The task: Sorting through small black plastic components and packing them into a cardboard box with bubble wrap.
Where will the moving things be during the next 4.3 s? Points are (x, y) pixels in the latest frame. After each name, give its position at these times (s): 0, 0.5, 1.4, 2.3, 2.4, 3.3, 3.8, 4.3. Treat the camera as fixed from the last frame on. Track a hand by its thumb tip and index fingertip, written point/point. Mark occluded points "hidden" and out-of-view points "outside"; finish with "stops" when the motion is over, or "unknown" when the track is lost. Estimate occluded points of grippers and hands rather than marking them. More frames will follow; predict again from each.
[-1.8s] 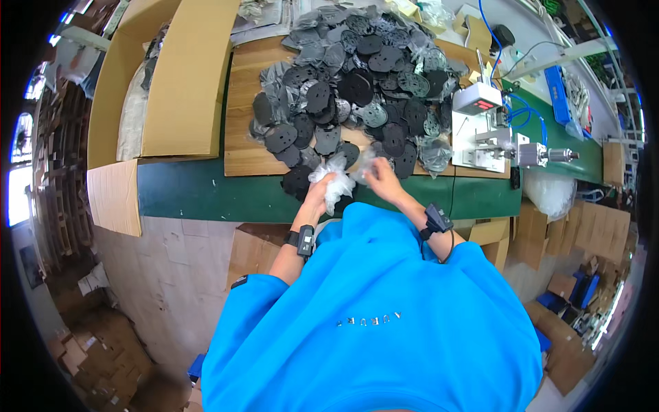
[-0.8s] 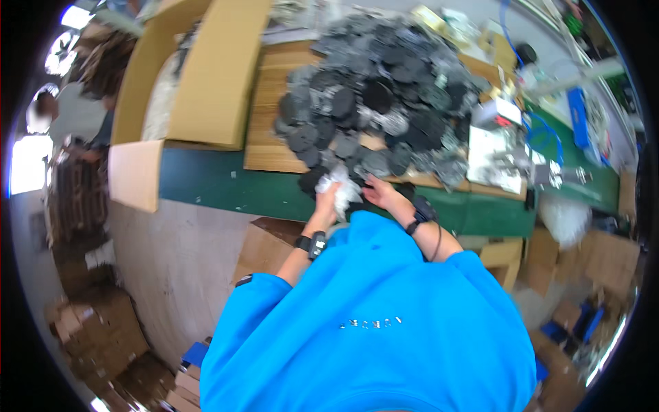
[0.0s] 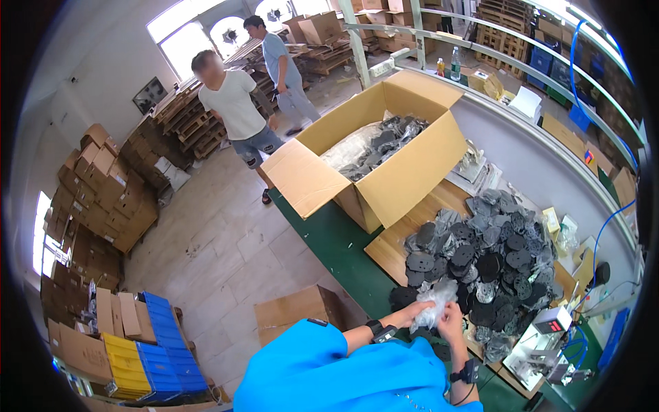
crumpled wad of clear plastic bags: (429, 308) (434, 314) (432, 320) (437, 315) (437, 315) (442, 318) (432, 318) (440, 318)
clear plastic bag: (497, 347) (486, 337) (503, 300) hidden hidden hidden hidden hidden
clear plastic bag: hidden hidden hidden (494, 348) (495, 348) (520, 268) hidden hidden
right hand: (440, 316)/(444, 318) (498, 333)/(518, 331) (515, 304)/(515, 303) (482, 356)/(502, 350) (482, 356)/(502, 350) (519, 282)/(520, 277) (465, 329)/(466, 328) (488, 322)/(488, 325)

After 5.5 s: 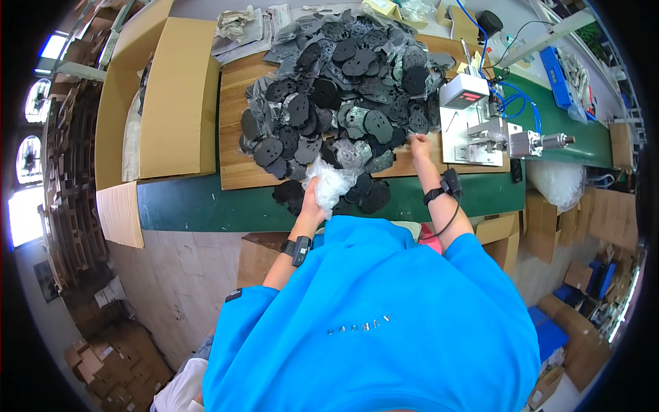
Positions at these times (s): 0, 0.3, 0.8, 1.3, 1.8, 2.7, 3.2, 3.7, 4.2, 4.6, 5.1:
crumpled wad of clear plastic bags: (331, 184) (340, 188) (347, 181) (333, 182) (342, 177) (336, 186) (338, 176) (343, 176) (343, 174) (342, 171) (332, 175)
clear plastic bag: (410, 140) (415, 125) (350, 156) hidden hidden hidden hidden hidden hidden hidden hidden
clear plastic bag: hidden hidden hidden hidden hidden (393, 101) (406, 100) (407, 111) (406, 110) (411, 114) hidden
left hand: (314, 175)/(327, 171) (324, 178)/(337, 174) (333, 176)/(345, 174) (317, 177)/(330, 173) (325, 170)/(339, 168) (320, 179)/(332, 173) (319, 170)/(333, 164) (320, 169)/(337, 164) (321, 168)/(337, 163) (320, 169)/(336, 163) (315, 171)/(329, 165)
right hand: (409, 134)/(412, 136) (421, 130)/(418, 132) (399, 135)/(396, 130) (396, 126)/(399, 129) (411, 120)/(408, 120) (389, 105)/(397, 106) (420, 98)/(424, 98) (422, 114)/(406, 118) (407, 121)/(402, 119) (417, 113)/(417, 105) (342, 140)/(342, 129)

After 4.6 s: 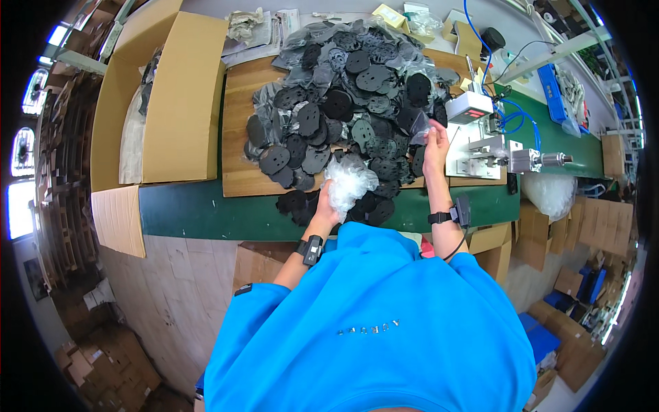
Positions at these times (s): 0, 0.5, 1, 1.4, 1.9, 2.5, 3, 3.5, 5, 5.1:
crumpled wad of clear plastic bags: (350, 181) (340, 186) (327, 193) (330, 188) (330, 187) (330, 189) (329, 195) (313, 194) (327, 175) (328, 176)
clear plastic bag: hidden hidden (348, 123) (350, 121) (348, 126) (348, 120) (321, 178) hidden hidden hidden
clear plastic bag: hidden hidden hidden hidden hidden hidden hidden (331, 67) (356, 77) (358, 77)
left hand: (328, 179)/(344, 174) (323, 181)/(336, 175) (312, 190)/(323, 184) (314, 185)/(326, 180) (311, 185)/(325, 179) (313, 186)/(326, 180) (322, 190)/(333, 187) (312, 188)/(321, 183) (332, 161)/(328, 148) (339, 161)/(335, 148)
right hand: (427, 128)/(427, 120) (352, 151)/(353, 140) (347, 136)/(355, 112) (350, 124)/(357, 120) (366, 120)/(371, 116) (370, 123)/(372, 121) (340, 186)/(330, 183) (320, 91)/(340, 73) (347, 83)/(357, 79) (355, 79)/(365, 78)

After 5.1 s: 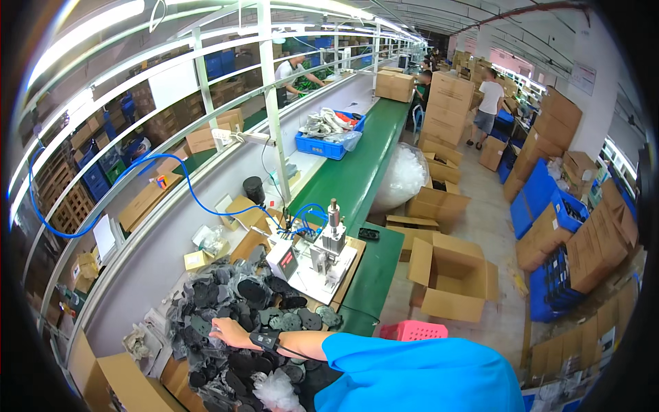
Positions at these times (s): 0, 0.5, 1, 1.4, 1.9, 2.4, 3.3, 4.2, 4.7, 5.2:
crumpled wad of clear plastic bags: (275, 390) (275, 386) (282, 385) (282, 387) (272, 378) (280, 370) (269, 401) hidden hidden hidden
clear plastic bag: (212, 332) (222, 338) (274, 379) hidden hidden hidden hidden hidden hidden hidden
left hand: (267, 378)/(258, 374) (271, 382)/(263, 377) (283, 385)/(275, 377) (280, 391)/(277, 381) (269, 381)/(272, 367) (276, 373)/(262, 365) (272, 400)/(261, 398) outside stops
right hand: (213, 335)/(216, 328) (225, 335)/(225, 332) (293, 384)/(284, 380) (293, 393)/(282, 389) (282, 395)/(266, 356) (283, 372)/(276, 365) (263, 390)/(258, 398) (207, 401)/(194, 391) outside outside

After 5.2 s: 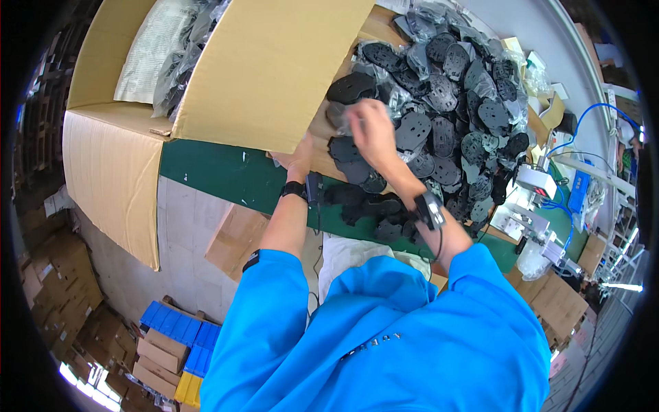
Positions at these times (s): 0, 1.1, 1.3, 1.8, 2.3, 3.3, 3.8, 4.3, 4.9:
loose bunch of clear plastic bags: (343, 117) (374, 94) (378, 89) (373, 85) (387, 57) (408, 94) (408, 101) (399, 92) (410, 127)
left hand: (302, 126)/(287, 124) (303, 126)/(283, 124) (304, 126)/(287, 123) (306, 138)/(295, 136) (311, 133)/(303, 133) (310, 130)/(295, 130) (304, 126)/(288, 126) (305, 132)/(292, 130) (301, 126)/(288, 125)
right hand: (356, 118)/(358, 113) (384, 119)/(380, 113) (381, 114)/(377, 110) (359, 62)/(361, 56) (379, 27)/(388, 27) (408, 59)/(416, 62) (409, 66)/(404, 60) (401, 62)/(406, 63) (392, 100)/(393, 92)

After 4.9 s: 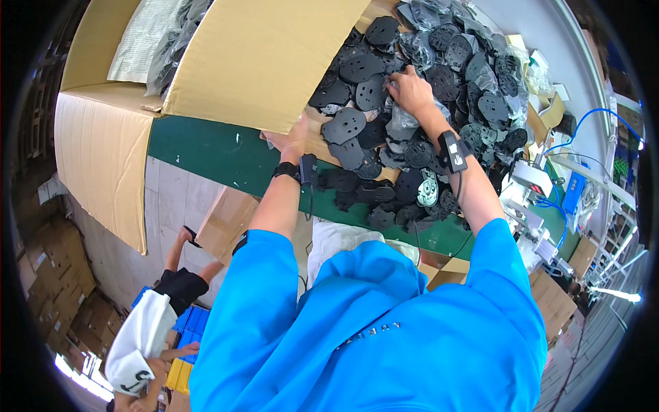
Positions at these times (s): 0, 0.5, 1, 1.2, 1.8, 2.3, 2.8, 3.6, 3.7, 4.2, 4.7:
loose bunch of clear plastic bags: (409, 115) (422, 105) (453, 133) (433, 109) (418, 99) (410, 105) (422, 93) (428, 66) (436, 59) (435, 61) (423, 61)
left hand: (299, 109)/(285, 108) (299, 110)/(283, 106) (299, 110)/(283, 106) (300, 110)/(283, 105) (301, 112)/(282, 106) (301, 111)/(282, 105) (300, 111)/(284, 106) (302, 114)/(285, 111) (302, 117)/(287, 114) (310, 115)/(297, 114) (308, 116)/(295, 115)
right hand: (392, 88)/(393, 79) (433, 74)/(435, 73) (445, 99)/(450, 94) (426, 81)/(441, 65) (427, 70)/(432, 75) (393, 80)/(386, 73) (394, 77)/(390, 73) (424, 40)/(427, 37) (438, 31)/(440, 36) (405, 44)/(407, 38) (413, 33)/(419, 34)

